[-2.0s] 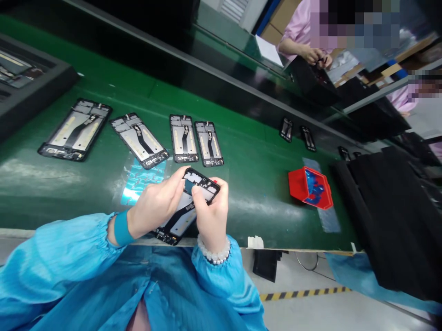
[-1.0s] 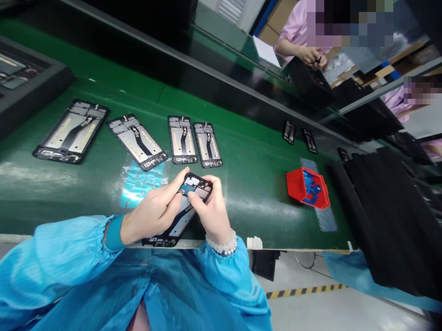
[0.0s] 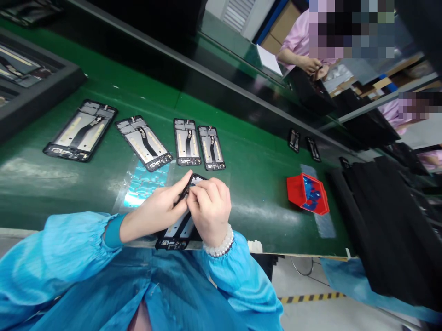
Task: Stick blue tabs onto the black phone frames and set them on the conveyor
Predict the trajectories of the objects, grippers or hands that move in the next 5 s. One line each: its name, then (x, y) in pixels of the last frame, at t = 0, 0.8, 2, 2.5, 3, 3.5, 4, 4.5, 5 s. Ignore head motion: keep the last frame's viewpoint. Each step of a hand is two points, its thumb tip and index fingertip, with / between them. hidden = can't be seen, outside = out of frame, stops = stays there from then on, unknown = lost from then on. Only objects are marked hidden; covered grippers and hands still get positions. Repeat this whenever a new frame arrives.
black phone frame: (182, 215) (184, 201) (192, 205) (222, 148) (233, 118) (240, 121) stops
small blue tab: hidden hidden hidden hidden hidden (150, 194) (145, 192) (170, 191) (162, 172)
left hand: (187, 198)/(192, 171) (186, 177)/(180, 182) (187, 183)/(192, 171) (167, 175)/(168, 144) (127, 209)/(139, 179) (148, 204)/(152, 186) (150, 203)/(152, 189) (168, 189)/(174, 186) (173, 176)/(174, 158)
right hand: (193, 189)/(187, 192) (314, 178)/(314, 180) (204, 206)/(207, 192) (235, 150)/(233, 146) (240, 120)/(238, 121) (157, 195)/(154, 195) (154, 192)/(153, 197) (173, 195)/(172, 190) (205, 164)/(226, 147)

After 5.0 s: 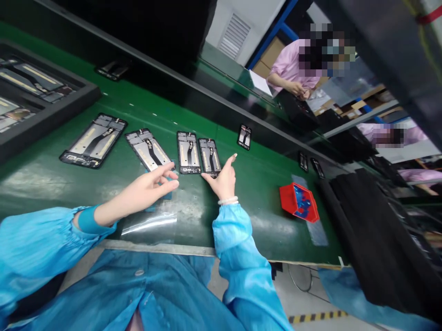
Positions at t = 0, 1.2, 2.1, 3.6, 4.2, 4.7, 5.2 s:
black phone frame: (210, 157) (187, 211) (186, 211) (185, 213) (186, 213) (187, 215) (186, 217)
small blue tab: (168, 178) (190, 192) (189, 191) (188, 193) (188, 193) (192, 196) (193, 196)
left hand: (180, 182)/(179, 166) (191, 195)/(199, 179) (190, 196)/(198, 181) (189, 190)/(191, 189) (188, 191)/(189, 191) (190, 194)/(194, 187) (191, 192)/(195, 182)
right hand: (206, 173)/(225, 158) (197, 189)/(194, 195) (196, 189)/(193, 195) (195, 191)/(193, 194) (195, 191)/(193, 194) (199, 193)/(212, 175) (197, 197)/(207, 189)

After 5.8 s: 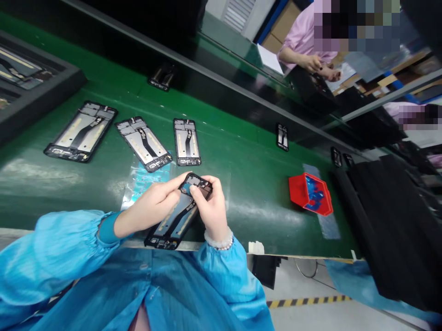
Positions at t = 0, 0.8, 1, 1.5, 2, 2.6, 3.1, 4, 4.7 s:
black phone frame: (179, 211) (176, 213) (178, 211) (183, 203) (181, 207) (177, 212) (178, 216) (186, 210) (182, 213)
small blue tab: (186, 188) (190, 187) (191, 186) (322, 188) hidden hidden hidden hidden hidden
left hand: (180, 189)/(191, 172) (182, 188)/(189, 171) (182, 187)/(186, 170) (183, 177)/(185, 167) (188, 182)/(189, 170) (186, 187)/(191, 172) (186, 191)/(193, 178) (183, 193)/(189, 174) (182, 196)/(188, 174)
right hand: (193, 188)/(202, 179) (188, 187)/(187, 192) (192, 188)/(188, 191) (341, 177)/(339, 186) (195, 195)/(184, 185) (197, 193)/(185, 186) (197, 197)/(185, 193) (202, 188)/(211, 175) (200, 192)/(209, 164)

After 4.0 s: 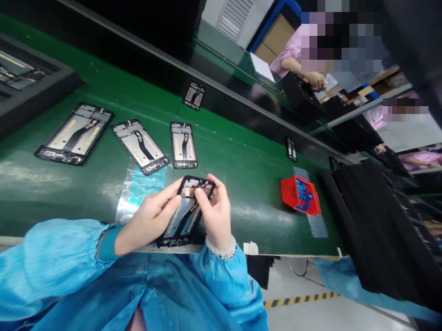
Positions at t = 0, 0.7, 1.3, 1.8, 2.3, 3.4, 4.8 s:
black phone frame: (185, 212) (182, 215) (182, 218) (185, 215) (180, 198) (245, 120) (245, 120)
left hand: (181, 196)/(187, 177) (180, 199)/(185, 177) (184, 200)/(193, 180) (181, 193)/(185, 175) (177, 171)/(175, 162) (141, 225)/(147, 187) (175, 184)/(178, 183)
right hand: (200, 191)/(209, 178) (198, 194)/(206, 167) (193, 198)/(194, 174) (199, 199)/(200, 174) (194, 213)/(188, 204) (177, 202)/(172, 204) (181, 192)/(180, 199)

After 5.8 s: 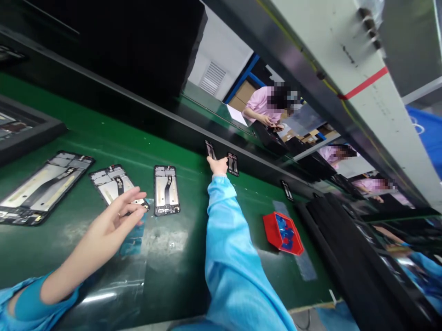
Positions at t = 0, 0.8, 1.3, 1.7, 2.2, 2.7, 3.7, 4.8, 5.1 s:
black phone frame: (211, 151) (148, 289) (147, 288) (147, 287) (147, 288) (147, 290) (151, 294) (162, 288) (158, 292)
left hand: (145, 208)/(142, 189) (168, 253)/(172, 223) (164, 252)/(169, 224) (163, 251)/(169, 223) (163, 253)/(170, 225) (163, 254)/(171, 226) (162, 249)/(167, 240) (160, 253)/(166, 233) (158, 250)/(166, 222)
right hand: (208, 161)/(222, 158) (173, 249)/(171, 257) (171, 245)/(171, 257) (171, 246)/(171, 257) (171, 246)/(169, 257) (171, 246)/(170, 257) (171, 250)/(170, 260) (166, 253)/(188, 230) (169, 253)/(188, 231)

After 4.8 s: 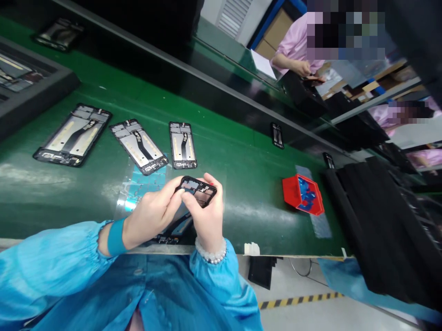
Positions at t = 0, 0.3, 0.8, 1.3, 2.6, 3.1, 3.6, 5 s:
black phone frame: (184, 212) (181, 214) (174, 216) (178, 217) (184, 207) (180, 190) (218, 111) (209, 109)
left hand: (180, 192)/(185, 179) (178, 190)/(184, 170) (180, 187)/(185, 173) (183, 200)/(188, 175) (188, 186)/(187, 172) (173, 172)/(175, 156) (128, 202)/(144, 186) (146, 184)/(155, 175)
right hand: (185, 192)/(205, 177) (188, 192)/(205, 177) (189, 194)/(198, 181) (189, 191)/(186, 189) (252, 190)/(246, 182) (193, 207)/(194, 189) (223, 113)/(221, 116) (160, 185)/(160, 184)

